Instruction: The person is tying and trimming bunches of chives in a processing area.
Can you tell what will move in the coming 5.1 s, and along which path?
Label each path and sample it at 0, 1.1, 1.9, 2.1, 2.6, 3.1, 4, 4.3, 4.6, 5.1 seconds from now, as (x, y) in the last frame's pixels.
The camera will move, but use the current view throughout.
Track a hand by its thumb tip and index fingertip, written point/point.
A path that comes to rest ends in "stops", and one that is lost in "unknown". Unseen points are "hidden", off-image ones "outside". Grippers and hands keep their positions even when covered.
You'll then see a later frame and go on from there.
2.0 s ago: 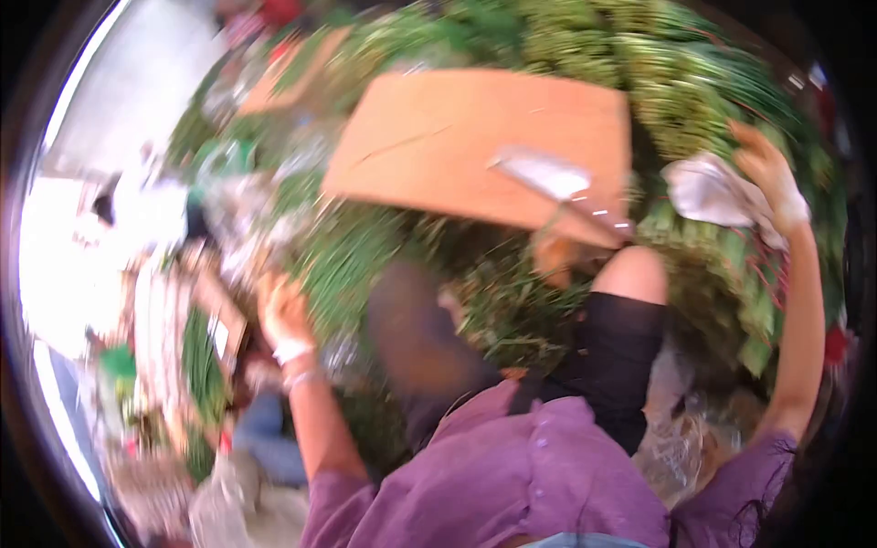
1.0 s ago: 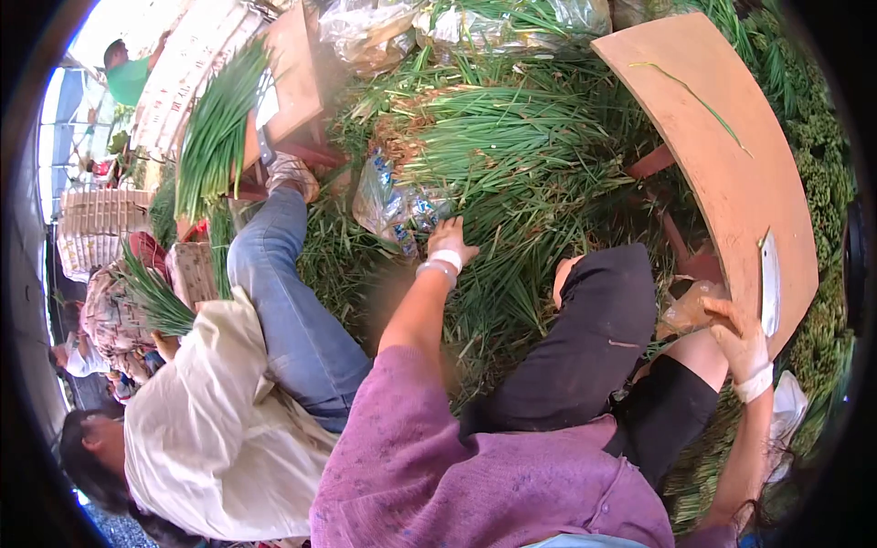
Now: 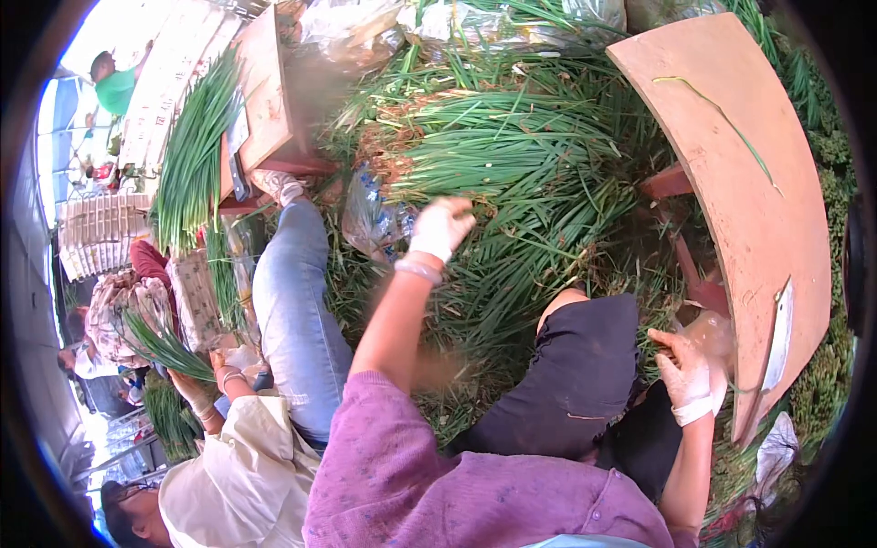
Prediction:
bunch of green chives: (518, 205) (518, 190) (481, 208) (415, 255) (750, 308) (725, 321) (755, 279) (748, 279) (746, 323) (724, 285)
left hand: (472, 223)/(467, 203) (480, 251)/(461, 221) (447, 282)/(475, 296) (399, 401)/(428, 350) (704, 449)/(705, 430) (692, 435)/(685, 419) (723, 301)/(736, 304) (745, 339)/(727, 305) (737, 387)/(737, 371) (726, 296)/(690, 276)
right hand: (661, 361)/(657, 336) (556, 253)/(553, 251) (454, 282)/(441, 297) (410, 403)/(394, 357) (704, 425)/(695, 401) (694, 438)/(700, 410) (778, 403)/(798, 362) (759, 391)/(784, 361) (760, 433)/(779, 386) (736, 408)/(725, 391)

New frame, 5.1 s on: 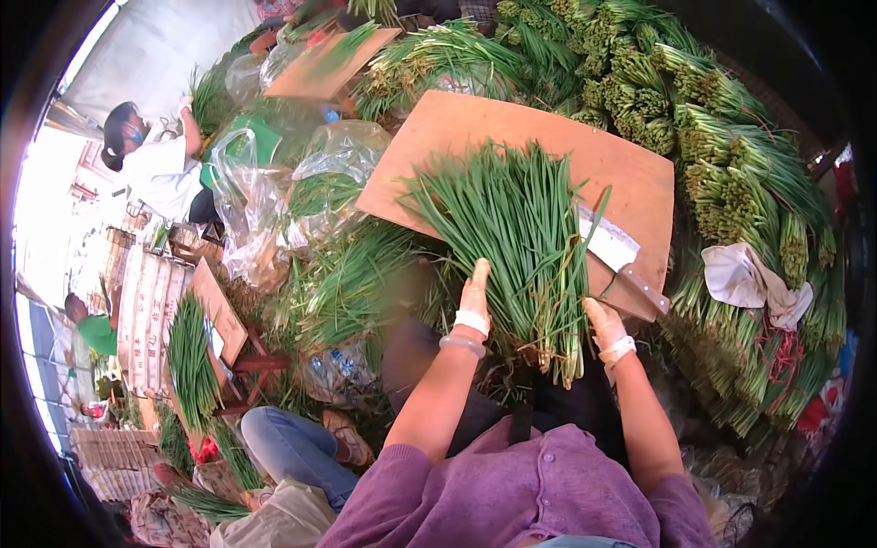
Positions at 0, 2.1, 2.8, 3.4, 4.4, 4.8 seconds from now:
bunch of green chives: (521, 253) (553, 108) (549, 150) (457, 435) (332, 376) (392, 388)
left hand: (482, 262)/(481, 273) (485, 158)/(466, 109) (475, 325)/(435, 266) (470, 451)/(490, 380) (241, 358)/(248, 343) (294, 354)/(292, 332)
right hand: (581, 303)/(575, 304) (505, 81)/(506, 58) (537, 133)/(527, 112) (411, 468)/(465, 387) (617, 385)/(614, 372) (545, 387)/(538, 382)

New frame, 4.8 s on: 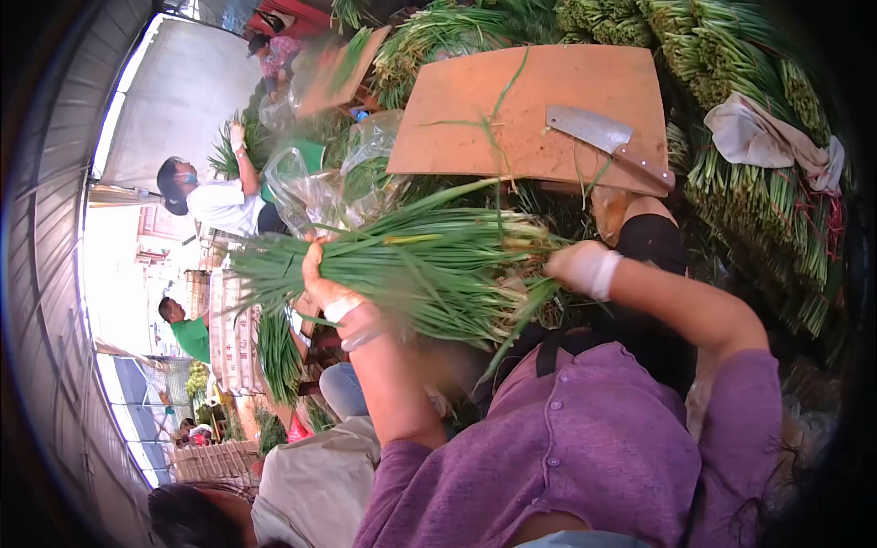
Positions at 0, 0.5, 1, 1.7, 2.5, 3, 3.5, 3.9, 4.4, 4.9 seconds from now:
bunch of green chives: (397, 271) (421, 286) (421, 278) (412, 305) (372, 290) (385, 304) (380, 311) (385, 310) (360, 352) (352, 359)
left hand: (314, 244)/(316, 236) (313, 270)/(327, 254) (309, 253)/(323, 233) (335, 299)/(347, 282) (340, 277)/(343, 259) (312, 299)/(306, 287) (303, 300)/(296, 290) (294, 305)/(288, 300) (240, 373)/(233, 364) (237, 395)/(226, 393)
right hand: (563, 276)/(557, 273) (543, 289)/(541, 286) (521, 301)/(505, 308) (535, 242)/(532, 256) (428, 281)/(412, 248) (611, 210)/(607, 217) (537, 287)/(544, 277) (523, 302)/(514, 295) (525, 309)/(532, 304) (496, 294)/(494, 288)

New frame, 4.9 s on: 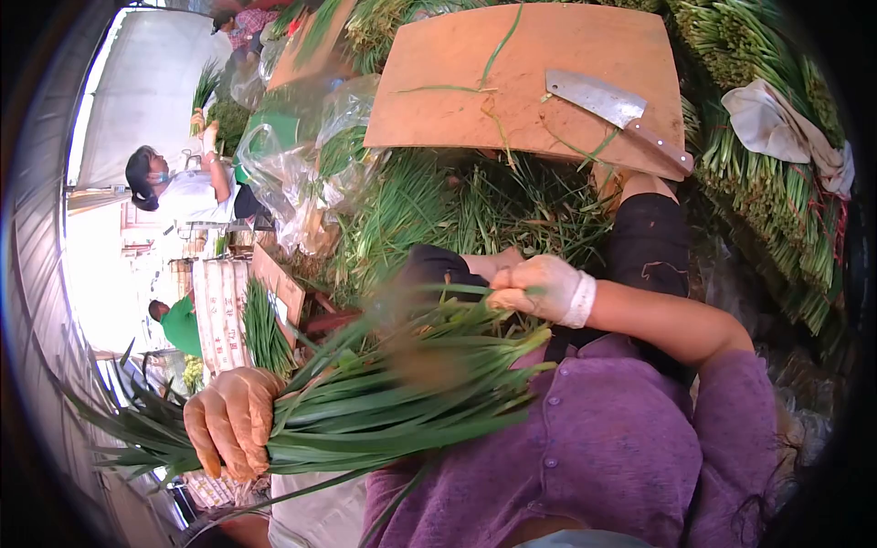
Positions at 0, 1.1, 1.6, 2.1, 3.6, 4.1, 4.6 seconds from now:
bunch of green chives: (343, 404) (317, 411) (426, 156) (668, 74) (674, 166) (686, 196) (698, 182)
left hand: (227, 463)/(215, 467) (226, 468)/(213, 470) (412, 137)/(412, 88) (567, 266)/(568, 266) (520, 240)/(539, 240) (531, 268)/(554, 235) (509, 282)/(514, 272)
right hand: (499, 302)/(496, 292) (553, 220)/(543, 202) (416, 154)/(412, 85) outside (745, 104)/(712, 80) (740, 102)/(700, 70) (769, 87)/(728, 49)

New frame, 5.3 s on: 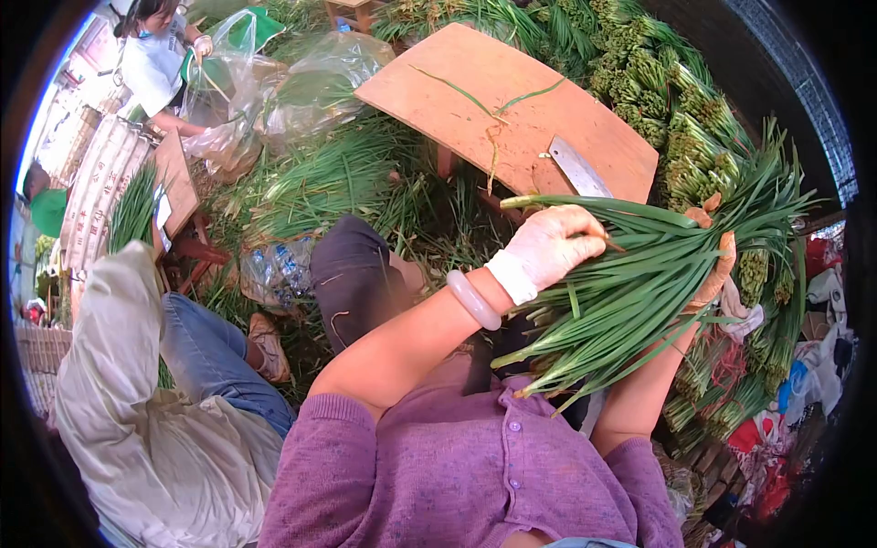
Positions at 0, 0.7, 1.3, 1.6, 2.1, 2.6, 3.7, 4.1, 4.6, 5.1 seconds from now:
bunch of green chives: (647, 281) (633, 283) (646, 280) (638, 279) (633, 277) (632, 274) (638, 286) (634, 287) (646, 294) (675, 298)
left hand: (600, 247)/(604, 237) (543, 261)/(533, 251) (557, 288)/(585, 277) (521, 171)/(525, 153) (538, 297)/(539, 280) (548, 269)/(548, 262) (496, 272)/(497, 264) (531, 265)/(524, 260) (462, 266)/(468, 258) (486, 226)/(483, 224)
right hand: (732, 240)/(712, 195) (725, 238)/(707, 197) (734, 240)/(718, 202) (719, 234)/(700, 201) (711, 229)/(693, 193) (707, 231)/(688, 196) (715, 244)/(700, 211) (712, 242)/(695, 202) (741, 261)/(728, 219) (780, 280)/(775, 240)

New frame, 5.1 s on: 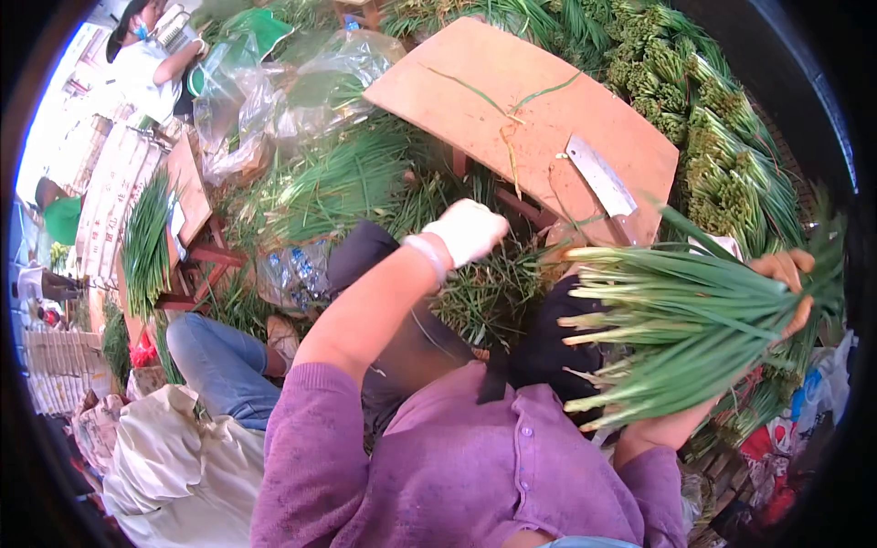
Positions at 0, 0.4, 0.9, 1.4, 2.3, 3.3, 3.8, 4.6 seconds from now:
bunch of green chives: (692, 318) (721, 315) (700, 225) (685, 221) (547, 130) (549, 146) (546, 150) (537, 151)
left hand: (499, 234)/(497, 231) (517, 109)/(509, 82) (515, 129)/(529, 116) (536, 179)/(539, 171) (508, 137)/(473, 107) (501, 146)/(476, 121) (511, 172)/(503, 126) (549, 124)/(537, 117)
right hand: (800, 307)/(798, 261) (791, 304)/(788, 280) (771, 188)/(751, 166) (737, 168)/(711, 146) (613, 192)/(618, 184) (587, 198)/(599, 184) (567, 198)/(568, 197) (539, 118)/(541, 132)

